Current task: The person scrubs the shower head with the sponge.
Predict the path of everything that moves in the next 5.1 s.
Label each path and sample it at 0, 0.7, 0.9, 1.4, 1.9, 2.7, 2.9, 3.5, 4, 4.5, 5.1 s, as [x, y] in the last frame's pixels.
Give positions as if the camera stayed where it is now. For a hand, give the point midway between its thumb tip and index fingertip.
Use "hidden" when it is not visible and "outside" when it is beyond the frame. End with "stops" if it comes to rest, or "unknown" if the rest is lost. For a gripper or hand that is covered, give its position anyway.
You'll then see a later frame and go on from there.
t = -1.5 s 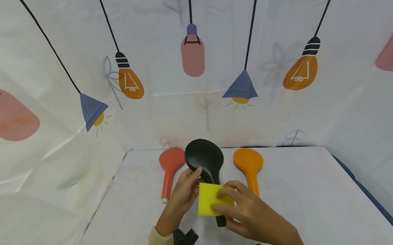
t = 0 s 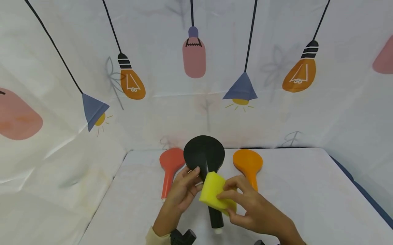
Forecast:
black shower head: [205, 156] [198, 161] [197, 163] [201, 163] [203, 166] [202, 163] stops
orange shower head: [248, 163] [248, 163] [248, 163] [248, 163] [248, 163] [248, 163] [248, 163] [248, 163] [248, 163] [248, 165] [228, 162]
yellow sponge: [215, 192] [239, 202] [259, 188] [274, 183] [278, 185] [279, 185] [280, 185] [291, 185] [290, 184] [288, 185] [248, 171]
left hand: [200, 166] [195, 166] [197, 166] [201, 167] [201, 167] [200, 167] [199, 168] [209, 164] [243, 173] [252, 175] [225, 177]
right hand: [225, 208] [249, 215] [263, 200] [279, 193] [283, 193] [284, 192] [285, 192] [296, 191] [296, 191] [293, 193] [253, 182]

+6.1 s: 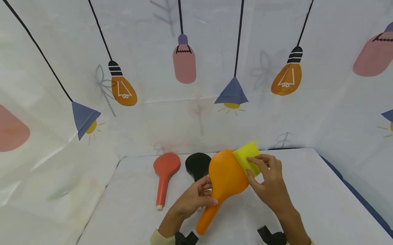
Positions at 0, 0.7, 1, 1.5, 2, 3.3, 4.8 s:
orange shower head: [227, 177] [229, 160] [229, 182] [235, 163] [223, 188] [218, 170] [213, 166]
yellow sponge: [247, 158] [219, 176] [246, 159] [218, 172] [230, 164] [241, 160] [211, 195]
left hand: [219, 195] [216, 193] [220, 200] [220, 195] [220, 196] [212, 183] [204, 175]
right hand: [251, 171] [223, 191] [249, 171] [222, 188] [234, 179] [244, 171] [219, 209]

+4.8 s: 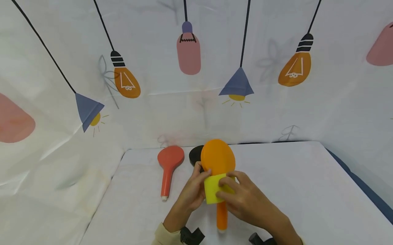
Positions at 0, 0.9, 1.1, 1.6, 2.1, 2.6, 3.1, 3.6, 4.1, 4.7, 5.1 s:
orange shower head: [218, 159] [192, 149] [204, 151] [206, 150] [193, 145] [202, 148] [207, 150] [186, 149] [198, 149] [204, 145] [214, 153]
yellow sponge: [216, 188] [208, 203] [211, 190] [217, 170] [209, 206] [207, 189] [206, 194] [212, 214] [205, 201] [204, 197] [212, 194]
left hand: [208, 168] [188, 157] [196, 160] [202, 164] [188, 157] [198, 162] [201, 163] [187, 158] [195, 161] [194, 160] [201, 166]
right hand: [224, 202] [219, 217] [222, 202] [224, 186] [221, 218] [217, 205] [217, 208] [225, 224] [217, 213] [213, 211] [225, 202]

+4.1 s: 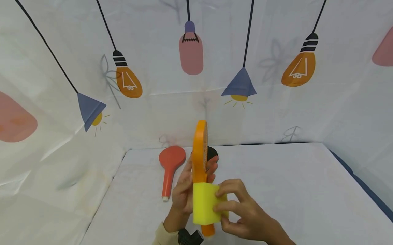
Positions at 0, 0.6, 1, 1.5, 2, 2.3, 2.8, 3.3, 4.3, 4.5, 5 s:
orange shower head: [200, 150] [206, 146] [216, 154] [221, 153] [225, 167] [231, 152] [228, 175] [237, 158] [220, 160] [213, 154] [220, 161]
yellow sponge: [207, 203] [206, 198] [214, 195] [219, 183] [247, 157] [224, 173] [248, 160] [227, 175] [248, 164] [223, 175] [234, 166]
left hand: [197, 162] [196, 161] [202, 167] [209, 169] [220, 175] [221, 175] [229, 183] [225, 183] [208, 164] [210, 166] [217, 177]
right hand: [219, 215] [215, 214] [227, 204] [230, 192] [251, 168] [227, 184] [246, 168] [229, 187] [251, 168] [225, 187] [235, 179]

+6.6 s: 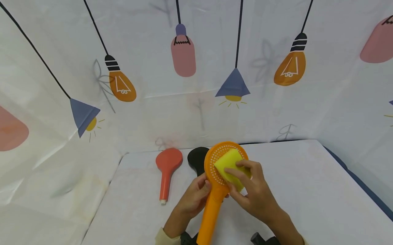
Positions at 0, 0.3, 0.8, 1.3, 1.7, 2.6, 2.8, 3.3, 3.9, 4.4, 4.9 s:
orange shower head: [216, 171] [217, 173] [225, 188] [233, 184] [227, 175] [209, 160] [216, 163] [200, 154] [201, 154] [188, 150] [210, 159]
yellow sponge: [230, 167] [230, 168] [229, 169] [243, 158] [241, 161] [209, 204] [211, 197] [212, 227] [217, 177] [212, 207] [229, 170]
left hand: [217, 180] [221, 180] [228, 187] [231, 193] [225, 184] [204, 168] [210, 171] [194, 162] [197, 164] [189, 161] [210, 170]
right hand: [230, 181] [233, 181] [231, 183] [244, 170] [240, 173] [214, 222] [214, 212] [222, 240] [224, 192] [221, 221] [236, 185]

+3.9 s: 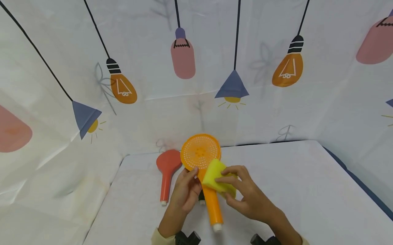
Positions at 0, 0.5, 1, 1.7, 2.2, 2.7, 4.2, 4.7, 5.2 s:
orange shower head: [201, 154] [188, 150] [209, 159] [181, 158] [201, 159] [206, 160] [207, 164] [191, 157] [201, 159]
yellow sponge: [217, 176] [211, 206] [227, 169] [212, 203] [217, 173] [221, 169] [214, 194] [213, 210] [219, 174]
left hand: [197, 164] [189, 161] [209, 170] [187, 162] [203, 173] [210, 179] [204, 172] [184, 161] [200, 170]
right hand: [223, 191] [220, 220] [234, 184] [220, 214] [224, 184] [226, 179] [218, 207] [219, 223] [222, 184]

